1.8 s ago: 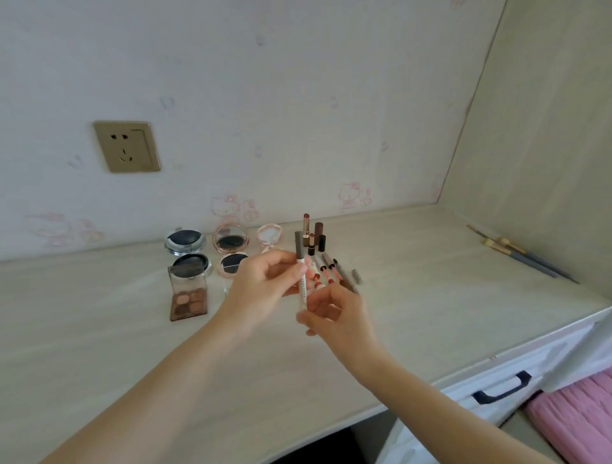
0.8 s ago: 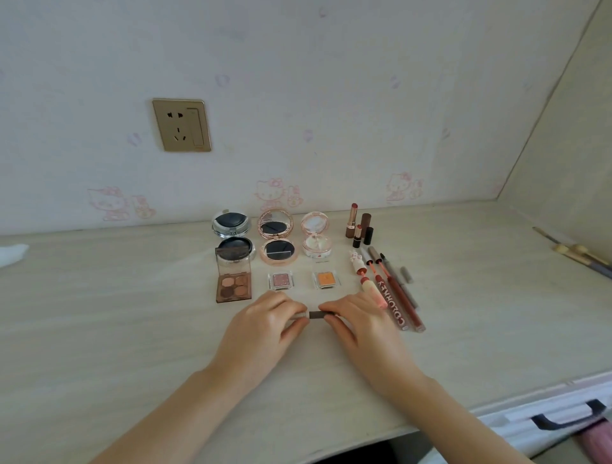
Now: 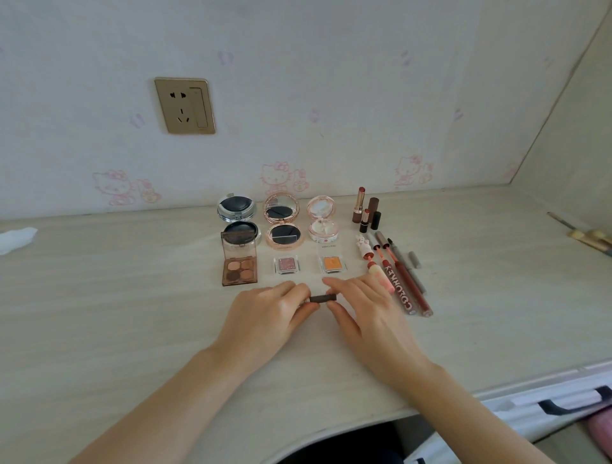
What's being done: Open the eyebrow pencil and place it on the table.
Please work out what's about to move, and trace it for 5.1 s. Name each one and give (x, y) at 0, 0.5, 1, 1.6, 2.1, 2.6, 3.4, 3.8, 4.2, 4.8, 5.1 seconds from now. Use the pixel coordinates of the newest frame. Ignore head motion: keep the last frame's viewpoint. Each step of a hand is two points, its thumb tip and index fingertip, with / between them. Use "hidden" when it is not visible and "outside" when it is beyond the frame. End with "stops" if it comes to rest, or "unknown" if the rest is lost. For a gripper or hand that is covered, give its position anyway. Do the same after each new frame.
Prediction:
white eyebrow pencil: (306, 300) hidden hidden hidden hidden (301, 297) (358, 268) (416, 264) (428, 269) (422, 270) (419, 271)
dark gray pencil cap: (323, 298) (324, 300) (321, 301) (322, 303) (322, 300) (326, 294) (427, 266) (473, 262) (463, 259) (453, 264) (448, 267)
left hand: (316, 301)/(300, 304) (322, 304)/(307, 306) (322, 306)/(306, 302) (320, 311)/(313, 300) (321, 304)/(301, 309) (326, 311)/(304, 291) (366, 276)/(370, 272) (433, 264)/(438, 264) (456, 265)/(444, 252) (455, 280)/(439, 265) (444, 283)/(437, 265)
right hand: (331, 302)/(326, 285) (335, 300)/(328, 297) (333, 302)/(325, 295) (332, 306)/(324, 299) (334, 302)/(326, 294) (340, 300)/(333, 286) (434, 275)/(429, 253) (482, 271)/(472, 253) (471, 263)/(463, 255) (461, 262)/(450, 254) (457, 268)/(445, 258)

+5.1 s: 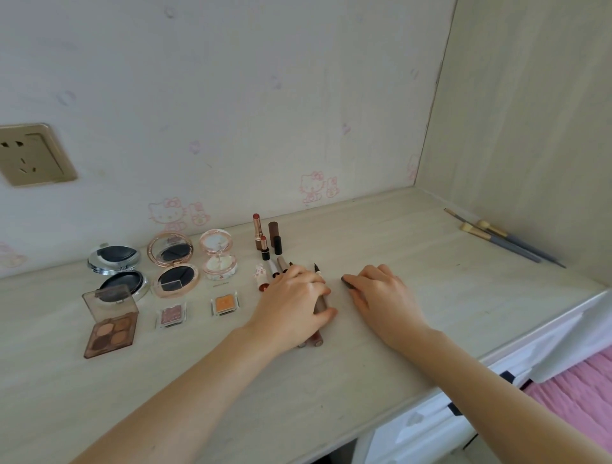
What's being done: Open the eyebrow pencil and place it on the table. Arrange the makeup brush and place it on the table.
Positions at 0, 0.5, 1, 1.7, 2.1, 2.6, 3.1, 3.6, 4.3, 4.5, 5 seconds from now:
white eyebrow pencil: (322, 292) (309, 282) (309, 279) (312, 286) stops
dark gray pencil cap: (347, 283) (326, 282) stops
pair of gray-handled makeup brushes: (498, 242) (498, 242) (498, 242) (498, 242) (498, 242) (500, 241) (474, 241) (468, 232) (452, 240) (444, 231) (383, 235)
bunch of gray-handled makeup brushes: (517, 242) (517, 242) (517, 242) (517, 242) (517, 242) (513, 235) (506, 238) (504, 237) (493, 233) (489, 229) (429, 235)
left hand: (337, 305)/(332, 284) (329, 298)/(321, 282) (326, 298)/(319, 284) (375, 256)/(378, 249) (449, 245)/(449, 244) (492, 239)/(511, 232) (465, 228)/(473, 229) (456, 221)/(469, 222) (443, 226)/(452, 231) (427, 219)/(445, 223) (377, 232)/(384, 232)
right hand: (351, 284)/(343, 274) (330, 286)/(322, 275) (327, 287)/(319, 274) (428, 263)/(421, 251) (509, 246)/(500, 244) (515, 238)/(519, 243) (514, 237)/(511, 237) (506, 238)/(507, 234) (490, 233)/(497, 232) (487, 236)/(493, 231) (421, 235)/(411, 239)

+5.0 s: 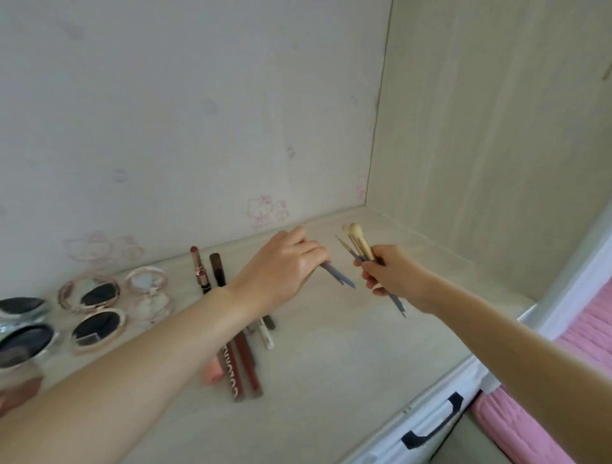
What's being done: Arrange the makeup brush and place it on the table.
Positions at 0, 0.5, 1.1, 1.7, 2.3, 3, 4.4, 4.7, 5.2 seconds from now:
pair of gray-handled makeup brushes: (325, 266) (157, 394) outside outside outside outside outside stops
bunch of gray-handled makeup brushes: (371, 264) (236, 324) (108, 396) (105, 406) (122, 400) (134, 396) (28, 407) (21, 438) (41, 462)
left hand: (318, 265)/(325, 264) (156, 373)/(169, 365) outside outside outside outside (57, 418)/(73, 424) (38, 436)/(34, 463) outside/(66, 426)
right hand: (365, 263)/(355, 267) (241, 315)/(235, 330) (125, 379)/(110, 395) (128, 386)/(110, 406) (141, 381)/(122, 396) (150, 376)/(141, 386) (63, 364)/(54, 361) (94, 369)/(108, 346) (125, 420)/(107, 414)

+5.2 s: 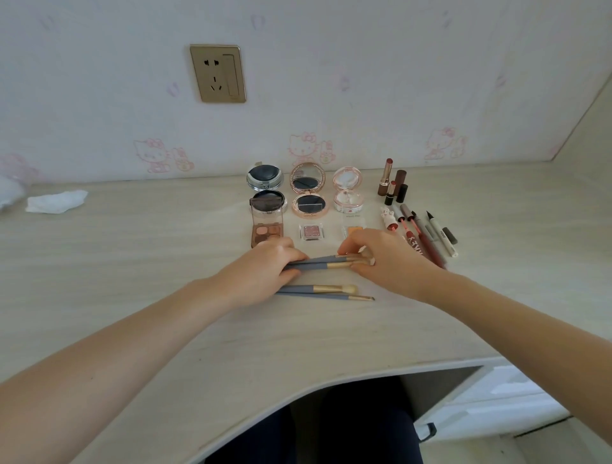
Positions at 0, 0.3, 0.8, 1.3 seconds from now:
left hand: (299, 268)/(309, 255) (293, 274)/(306, 256) (298, 289)/(318, 270) (302, 275)/(319, 251)
right hand: (352, 263)/(340, 255) (350, 267)/(339, 253) (348, 285)/(335, 256) (347, 274)/(329, 249)

